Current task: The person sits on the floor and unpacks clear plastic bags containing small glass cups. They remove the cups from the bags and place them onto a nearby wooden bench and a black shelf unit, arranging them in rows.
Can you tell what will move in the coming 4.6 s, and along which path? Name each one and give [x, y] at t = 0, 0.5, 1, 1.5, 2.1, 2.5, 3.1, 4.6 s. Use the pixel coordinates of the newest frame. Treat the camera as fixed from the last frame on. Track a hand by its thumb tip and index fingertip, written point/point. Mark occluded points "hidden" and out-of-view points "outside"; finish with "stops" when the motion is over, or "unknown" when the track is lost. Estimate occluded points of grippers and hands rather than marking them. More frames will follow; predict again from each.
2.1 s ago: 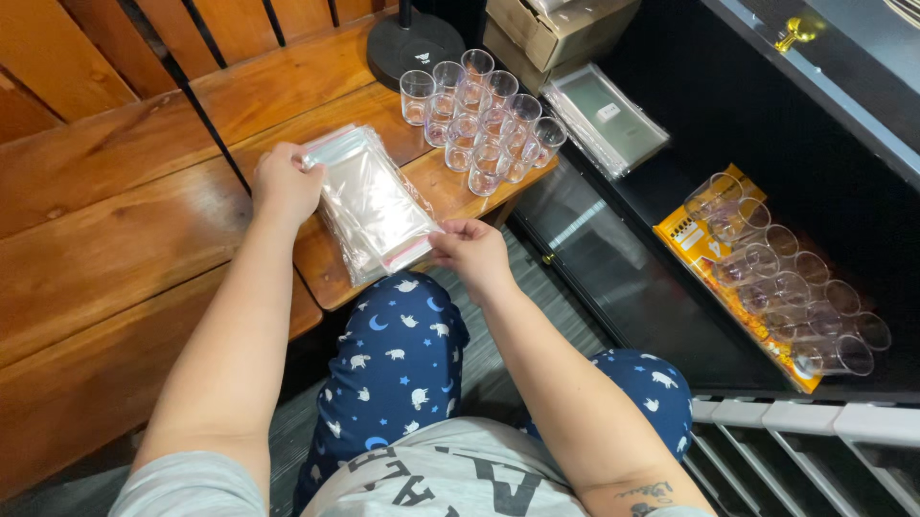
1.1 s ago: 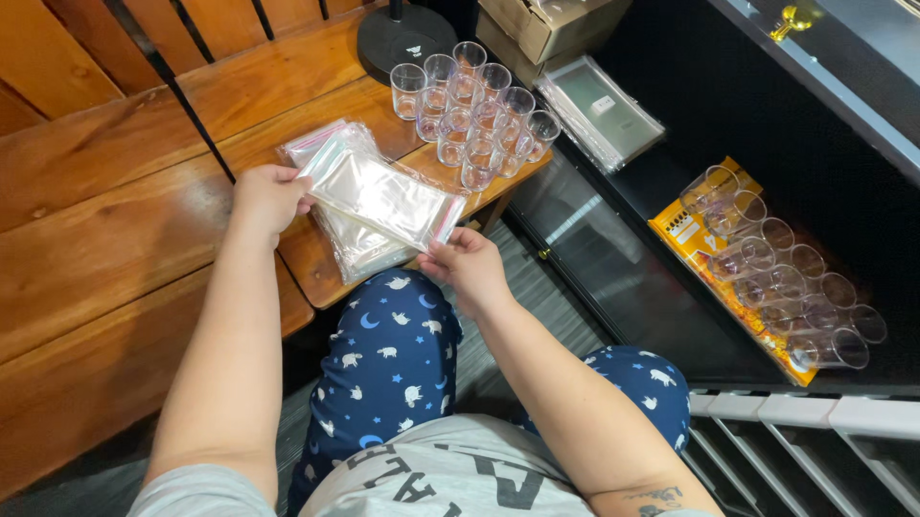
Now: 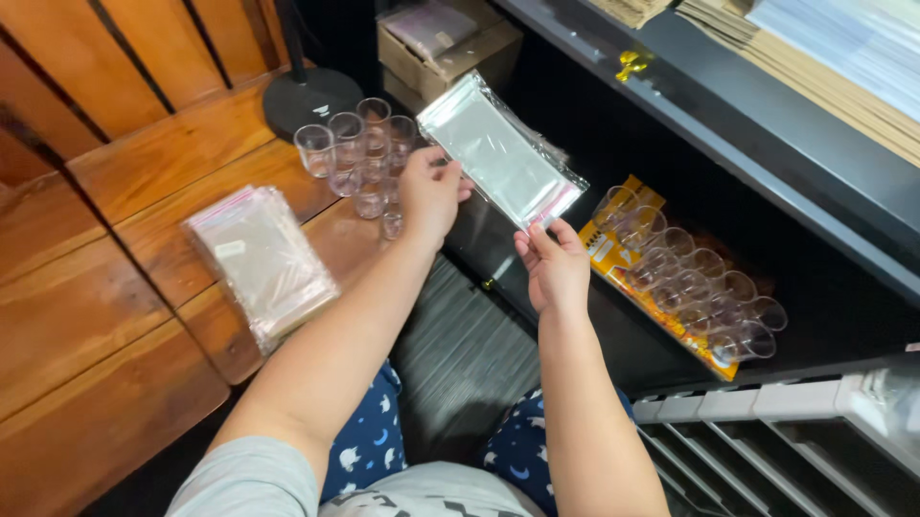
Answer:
pack of clear plastic bags: [500, 154] [530, 141] [511, 141] [512, 141] [514, 139] [505, 142] stops
pack of clear plastic bags: [263, 263] [263, 263] [263, 263] [263, 263] [263, 263] [263, 263] [279, 252] [299, 260]
left hand: [454, 162]/[441, 153] [502, 153]/[502, 155] [507, 164]/[493, 155] [518, 166]/[493, 153] [540, 175]/[504, 160] [498, 214]/[493, 195] [222, 221]/[208, 210] [225, 269]/[216, 259]
right hand: [536, 225]/[541, 219] [560, 195]/[564, 190] [540, 180]/[548, 179] [539, 181]/[549, 183] [552, 186]/[563, 185] [509, 204]/[510, 201] [354, 276]/[361, 268] [359, 286]/[366, 285]

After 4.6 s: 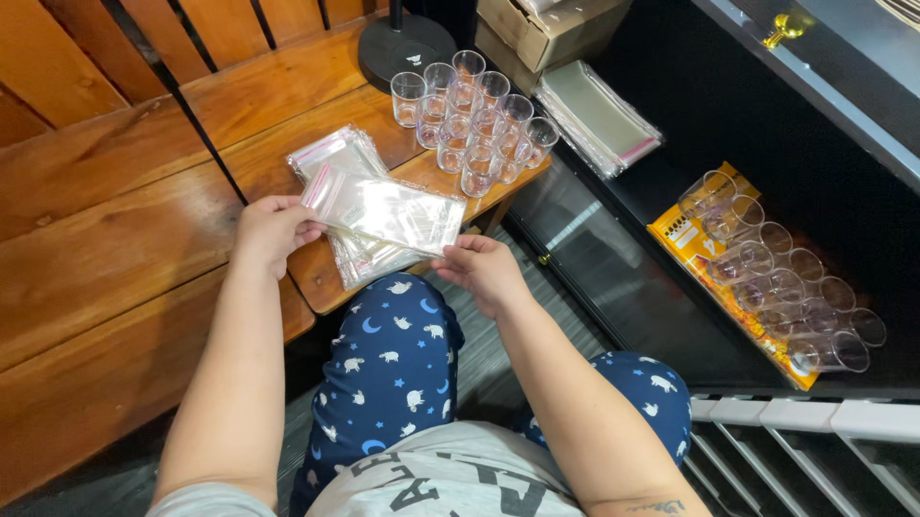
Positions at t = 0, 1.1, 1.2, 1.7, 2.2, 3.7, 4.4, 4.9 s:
pack of clear plastic bags: [385, 214] [441, 142] [475, 132] [627, 116] [629, 109] [620, 109] [607, 110] [607, 110]
left hand: [316, 214]/[307, 203] [360, 142]/[357, 134] [414, 132]/[407, 121] [601, 119]/[585, 108] [611, 108]/[587, 94] [635, 143]/[603, 119] [410, 152]/[408, 138] [309, 169]/[293, 154]
right hand: [442, 248]/[447, 247] [510, 210]/[515, 198] [537, 205]/[542, 192] [657, 193]/[664, 188] [649, 163]/[655, 163] [645, 171]/[652, 170] [461, 215]/[471, 204] [424, 236]/[433, 241]

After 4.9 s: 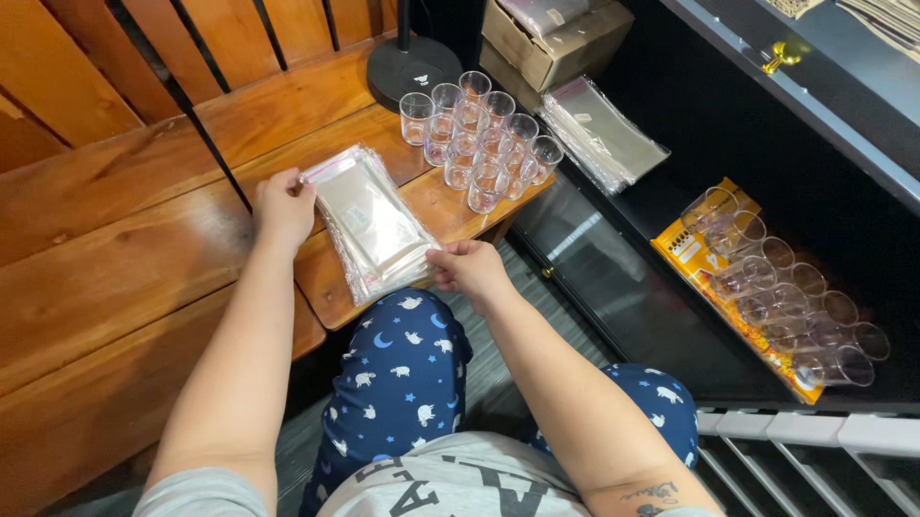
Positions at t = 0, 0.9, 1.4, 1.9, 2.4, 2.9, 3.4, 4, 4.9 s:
pack of clear plastic bags: [368, 215] [386, 211] [389, 209] [379, 186] [477, 125] [615, 129] [633, 124] [617, 131] [609, 127]
left hand: [313, 188]/[297, 173] [316, 208]/[306, 204] [317, 205]/[313, 207] [303, 194]/[298, 193] [429, 143]/[419, 131] [595, 155]/[579, 144] [614, 139]/[602, 135] [605, 144]/[593, 142] [613, 170]/[600, 168]
right hand: [427, 254]/[436, 259] [439, 249]/[443, 251] [441, 248]/[444, 245] [443, 240]/[446, 232] [539, 199]/[544, 189] [648, 205]/[652, 201] [656, 182]/[660, 179] [644, 175]/[645, 181] [653, 191]/[647, 196]

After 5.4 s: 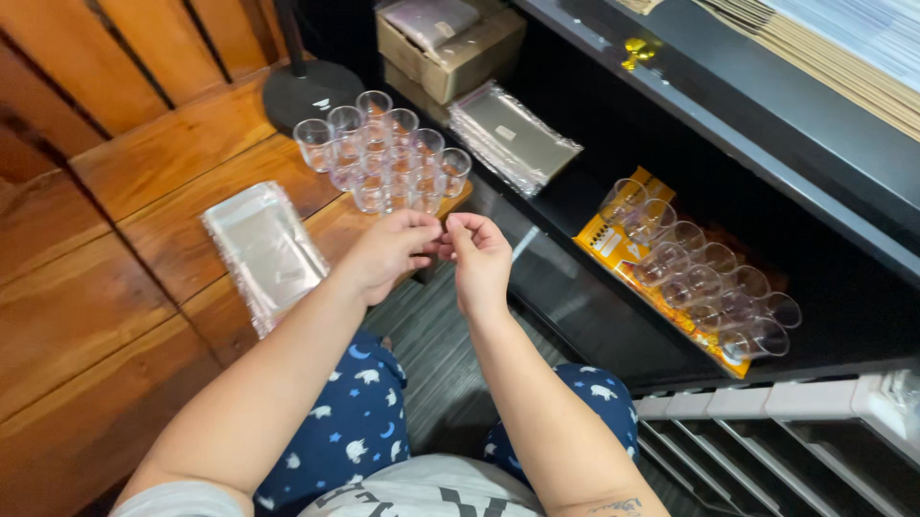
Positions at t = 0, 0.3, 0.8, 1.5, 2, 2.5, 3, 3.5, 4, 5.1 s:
pack of clear plastic bags: [266, 254] [266, 254] [275, 255] [273, 247] [275, 248] [280, 250] [279, 251] [276, 245] [287, 181] [533, 135]
left hand: [442, 229]/[440, 224] [284, 237]/[281, 232] [230, 211]/[209, 196] [223, 229]/[197, 221] [199, 249]/[193, 237] [210, 256]/[200, 247] [206, 262]/[197, 249] [203, 257]/[200, 246] [196, 199]/[194, 192] [533, 157]/[512, 144]
right hand: [453, 219]/[452, 219] [396, 230]/[397, 228] [321, 303]/[343, 287] [344, 273]/[352, 280] [333, 275]/[346, 276] [339, 279]/[350, 281] [338, 282]/[346, 276] [338, 283]/[350, 271] [371, 237]/[381, 218] [570, 186]/[582, 181]

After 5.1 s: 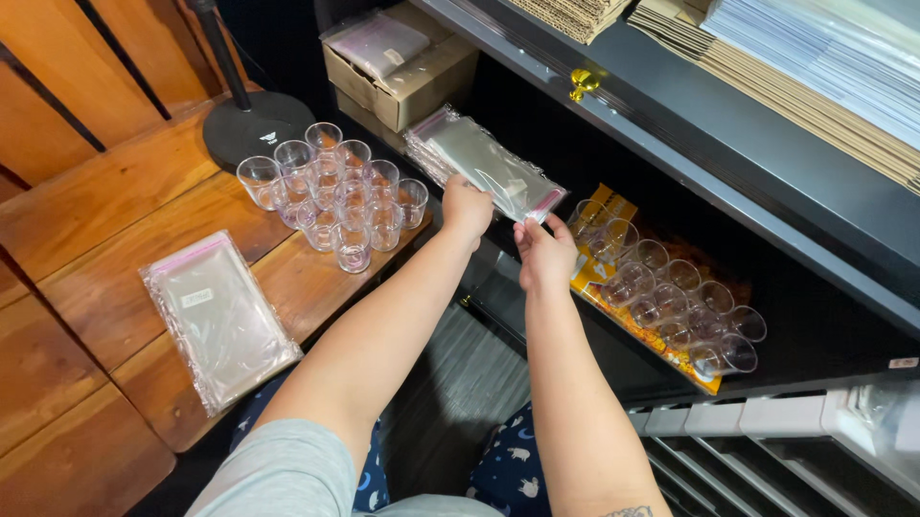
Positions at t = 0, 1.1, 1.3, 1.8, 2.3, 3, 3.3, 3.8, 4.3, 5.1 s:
pack of clear plastic bags: [490, 168] [479, 160] [477, 158] [466, 161] stops
pack of clear plastic bags: [220, 319] [220, 319] [220, 319] [220, 319] [220, 319] [226, 307] [233, 312] [234, 310] [237, 305] [295, 203]
left hand: [491, 192]/[470, 178] [501, 194]/[467, 177] [511, 205]/[476, 185] [436, 257]/[440, 237] [177, 270]/[164, 257] [182, 281]/[144, 268] [162, 290]/[149, 286] [136, 312]/[127, 314] [157, 321]/[143, 315] [221, 229]/[219, 222]
right hand: [531, 220]/[544, 214] [501, 215]/[520, 198] [497, 222]/[523, 207] [424, 250]/[432, 246] [297, 336]/[311, 321] [293, 342]/[315, 316] [292, 338]/[322, 320] [295, 350]/[314, 338] [297, 343]/[314, 328] [376, 273]/[389, 254]

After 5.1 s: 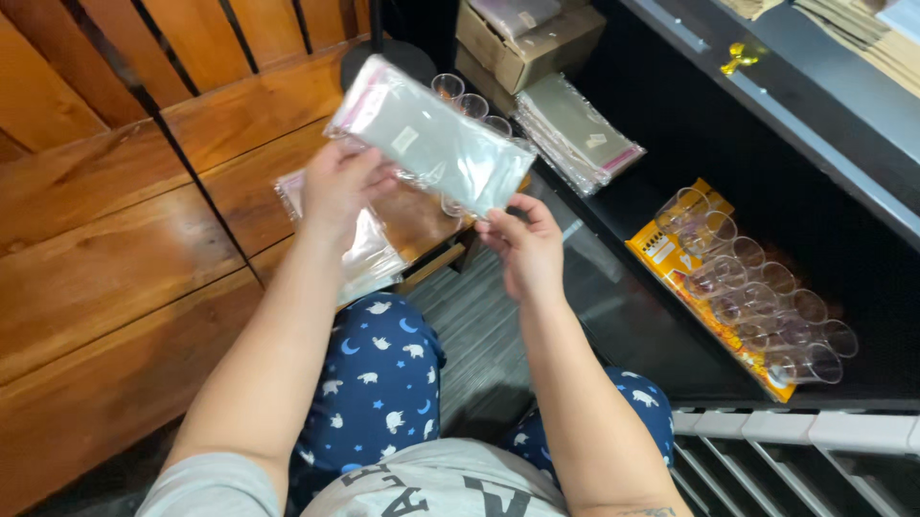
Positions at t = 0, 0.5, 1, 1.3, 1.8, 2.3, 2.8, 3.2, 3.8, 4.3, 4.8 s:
pack of clear plastic bags: [431, 138] [594, 130] [594, 131] [587, 134] stops
pack of clear plastic bags: [349, 237] [349, 237] [349, 237] [349, 237] [349, 237] [349, 237] [349, 237] [342, 222] stops
left hand: [375, 147]/[369, 142] [561, 125]/[545, 127] [589, 137]/[542, 121] [602, 140]/[555, 121] [613, 154]/[571, 130] [616, 203]/[585, 175] [461, 223]/[463, 209] [304, 194]/[291, 185] [294, 196]/[281, 179] [277, 216]/[262, 214] [292, 226]/[280, 223]
right hand: [491, 214]/[505, 199] [626, 199]/[643, 193] [621, 182]/[633, 175] [615, 182]/[622, 184] [614, 181]/[622, 177] [611, 190]/[616, 188] [455, 223]/[460, 217] [407, 262]/[419, 249] [406, 249]/[410, 246] [393, 265]/[406, 267] [403, 263]/[411, 255]

